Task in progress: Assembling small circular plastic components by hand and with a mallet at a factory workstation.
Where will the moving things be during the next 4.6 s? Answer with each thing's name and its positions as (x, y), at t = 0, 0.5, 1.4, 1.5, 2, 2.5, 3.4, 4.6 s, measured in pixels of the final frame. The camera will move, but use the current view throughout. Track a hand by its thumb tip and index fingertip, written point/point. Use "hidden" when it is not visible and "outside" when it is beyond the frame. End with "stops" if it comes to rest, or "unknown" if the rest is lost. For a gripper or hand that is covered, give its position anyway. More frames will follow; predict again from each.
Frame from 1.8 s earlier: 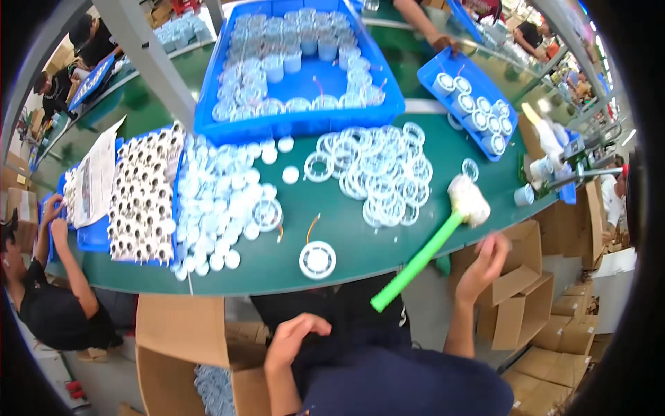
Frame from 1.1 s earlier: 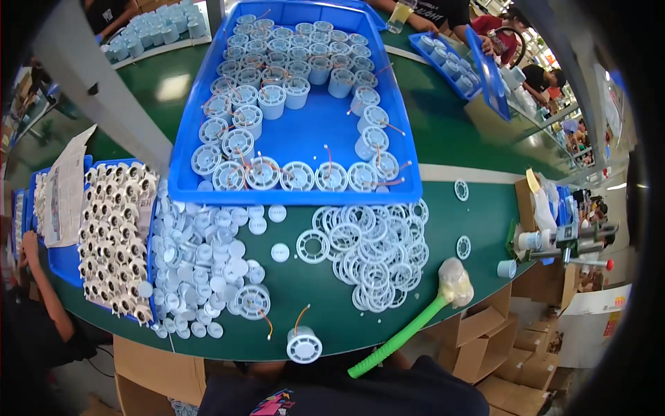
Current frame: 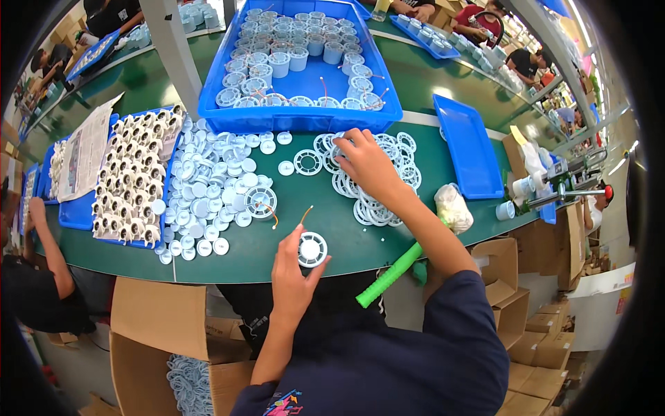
light blue cylindrical housing with wire: (311, 250) (304, 247) (474, 169) stops
light blue cylindrical housing with wire: (260, 202) (260, 202) (260, 202) (260, 202) (295, 228) (297, 235) (300, 252) (302, 244)
light blue slotted ring: (342, 158) (340, 233) (352, 228) (352, 228) (352, 228) (352, 228) (352, 228) (331, 230)
small light blue round cap: (286, 167) (286, 167) (286, 167) (286, 167) (289, 165) (339, 226) (321, 249) (304, 243)
left hand: (326, 261)/(299, 226) (316, 262)/(290, 226) (258, 224)/(230, 189) (261, 229)/(242, 192) (312, 244)/(278, 207) (306, 255)/(298, 223) (307, 280)/(306, 239) (313, 259)/(289, 231)
right hand: (341, 160)/(337, 143) (338, 249)/(332, 219) (468, 171)/(481, 161) (469, 167)/(485, 157) (295, 177)/(284, 166) (337, 231)/(333, 228) (321, 254)/(312, 245) (326, 251)/(335, 240)

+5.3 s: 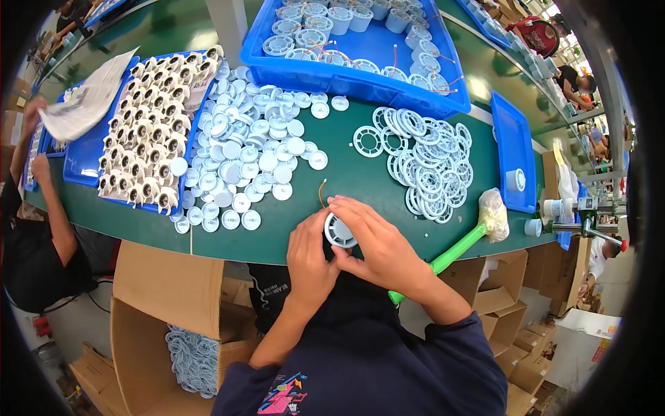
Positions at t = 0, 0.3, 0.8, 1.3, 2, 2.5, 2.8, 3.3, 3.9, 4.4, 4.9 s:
light blue cylindrical housing with wire: (341, 229) (344, 227) (346, 228) (353, 224) (358, 221) (363, 221) (356, 224) (341, 232) (410, 241) (525, 195) (524, 188)
green-handled mallet: (460, 245) (460, 245) (460, 245) (471, 257) (449, 208) (420, 268) (440, 271) (476, 262) stops
light blue slotted ring: (341, 229) (343, 227) (346, 229) (353, 224) (358, 222) (364, 220) (357, 224) (347, 232) (417, 242) (526, 194) hidden
small light blue round cap: (342, 229) (344, 227) (347, 229) (353, 224) (359, 223) (364, 222) (357, 225) (349, 232) (420, 243) (527, 194) hidden
left hand: (343, 240)/(326, 209) (347, 240)/(330, 209) (355, 243)/(328, 207) (358, 243)/(341, 203) (362, 236)/(336, 193) (362, 241)/(326, 194) (358, 243)/(324, 192) (344, 250)/(336, 214) (398, 259)/(404, 226) (353, 227)/(346, 202) (339, 81)/(335, 60)
right hand: (337, 248)/(335, 205) (335, 244)/(345, 203) (341, 242)/(356, 203) (471, 243)/(496, 224) (432, 212)/(432, 183) (416, 254)/(403, 227) (417, 267)/(418, 244) (461, 253)/(482, 240) (395, 258)/(420, 208) (516, 195)/(533, 194) (472, 186)/(481, 172)

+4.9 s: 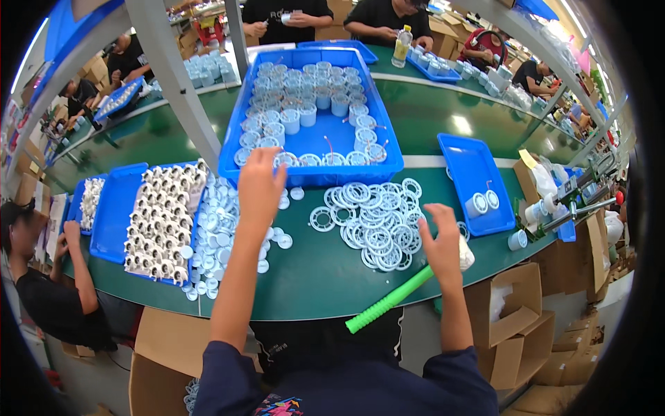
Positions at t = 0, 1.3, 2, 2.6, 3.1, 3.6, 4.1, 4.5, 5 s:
light blue cylindrical housing with wire: hidden hidden hidden (260, 131) (289, 243) (300, 263) (292, 256) (289, 258) (285, 258)
light blue cylindrical housing with wire: hidden hidden hidden (273, 153) (293, 274) (300, 290) (294, 285) (288, 284) (283, 286)
light blue cylindrical housing with wire: hidden hidden hidden hidden hidden hidden (324, 289) (314, 302) (311, 296)
left hand: (284, 166)/(278, 150) (271, 149)/(265, 144) (273, 172)/(282, 154) (266, 151)/(265, 135) (283, 267)/(286, 249) (297, 283)/(297, 265) (292, 281)/(294, 263) (281, 277)/(287, 261) (335, 332)/(327, 326)
right hand: (421, 223)/(427, 208) (318, 164)/(311, 154) (299, 168)/(299, 154) (305, 166)/(306, 159) (305, 158)/(304, 153) (314, 141)/(312, 135) (363, 302)/(336, 290) (346, 305)/(321, 299) (350, 308)/(337, 301)

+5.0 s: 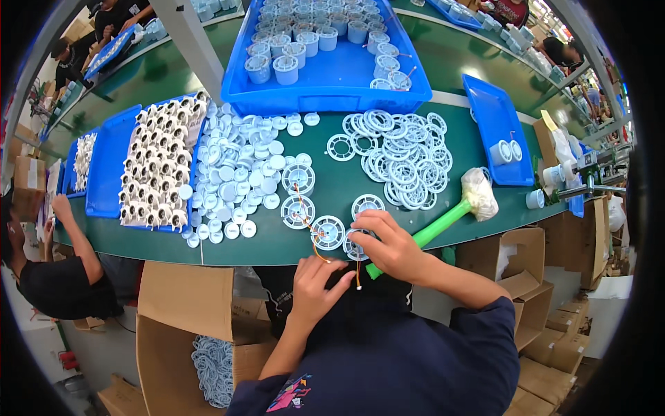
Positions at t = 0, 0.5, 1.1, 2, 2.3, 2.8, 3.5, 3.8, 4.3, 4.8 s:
light blue cylindrical housing with wire: (298, 211) (298, 211) (298, 211) (298, 211) (298, 211) (298, 211) (298, 211) (298, 211) (289, 228) (288, 228)
light blue cylindrical housing with wire: (359, 244) (359, 237) (360, 231) stops
light blue cylindrical housing with wire: (368, 209) (355, 204) (339, 195) stops
light blue cylindrical housing with wire: hidden hidden (396, 84) (344, 79) (341, 153) (332, 159) (316, 158) stops
light blue cylindrical housing with wire: hidden hidden (381, 67) (353, 48) (334, 120) (325, 127) (308, 132) stops
small light blue round cap: hidden hidden hidden hidden hidden hidden hidden hidden (272, 168) (385, 225)
left hand: (349, 272)/(341, 265) (360, 254)/(350, 256) (295, 253)/(292, 259) (270, 230)/(268, 231) (274, 175)/(279, 161) (288, 161)/(287, 153) (254, 235)/(253, 229) (305, 245)/(275, 223) (308, 239)/(274, 212) (376, 268)/(338, 239)
right hand: (367, 245)/(354, 236) (366, 227)/(372, 203) (404, 85)/(393, 73) (365, 74)/(354, 53) (345, 150)/(328, 137) (335, 151)/(321, 139) (346, 153)/(338, 145) (274, 192)/(267, 183) (277, 171)/(285, 165) (389, 224)/(398, 227)

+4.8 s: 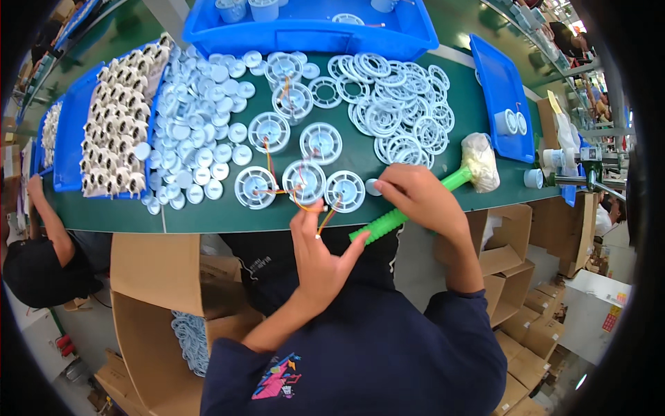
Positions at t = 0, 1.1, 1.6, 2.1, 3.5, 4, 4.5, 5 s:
light blue cylindrical housing with wire: (304, 181) (301, 157) stops
light blue cylindrical housing with wire: (344, 191) (368, 183) (367, 183) (370, 182) (357, 193) stops
small light blue round cap: (373, 186) (393, 170) (388, 177) (367, 175) (360, 192) stops
light blue slotted ring: hidden (367, 136) (367, 136) (370, 139) (358, 192) stops
left hand: (360, 234)/(318, 200) (364, 203)/(355, 168) (364, 204)/(354, 162) (370, 201)/(352, 164) (355, 214)/(340, 177) stops
right hand: (378, 185)/(388, 189) (389, 183)/(392, 166) (387, 195)/(393, 176) (374, 137)/(379, 124) (351, 219)/(353, 169) stops

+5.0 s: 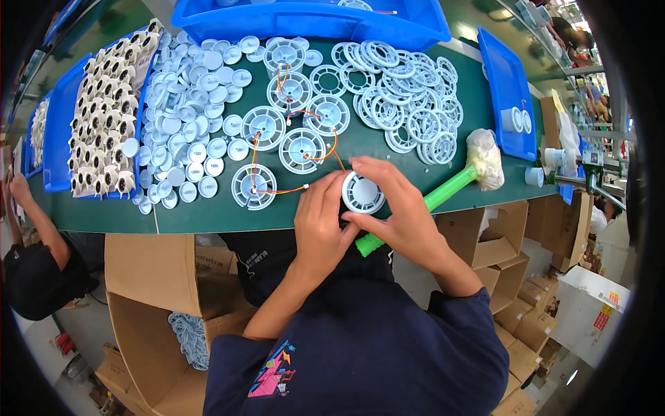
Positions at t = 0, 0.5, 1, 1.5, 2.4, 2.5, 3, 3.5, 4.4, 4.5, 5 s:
light blue cylindrical housing with wire: (363, 192) (366, 192) (367, 192) (365, 193) (369, 179) (369, 178) (371, 171) (376, 178) (358, 193) (359, 192) (360, 187)
small light blue round cap: (364, 191) (368, 191) (362, 190) (373, 187) (331, 190) (294, 201) hidden hidden hidden hidden hidden
light blue slotted ring: (364, 191) (368, 191) (419, 177) (396, 197) (360, 194) (322, 200) (82, 169) (156, 151) (412, 140) (383, 121) hidden
left hand: (357, 211)/(345, 174) (359, 211)/(349, 174) (359, 212)/(351, 172) (361, 212)/(351, 173) (370, 205)/(356, 178) (373, 204)/(362, 174) (372, 189)/(357, 156) (376, 195)/(358, 160) (359, 209)/(345, 177) (360, 208)/(345, 177) (363, 203)/(347, 171)
right hand: (350, 217)/(357, 167) (360, 218)/(362, 167) (389, 200)/(403, 153) (372, 205)/(377, 176) (339, 204)/(330, 171) (307, 218)/(289, 185) (81, 187)/(68, 167) (95, 191)/(105, 155) (383, 138)/(395, 130) (353, 118)/(367, 106) (227, 88)/(222, 83)

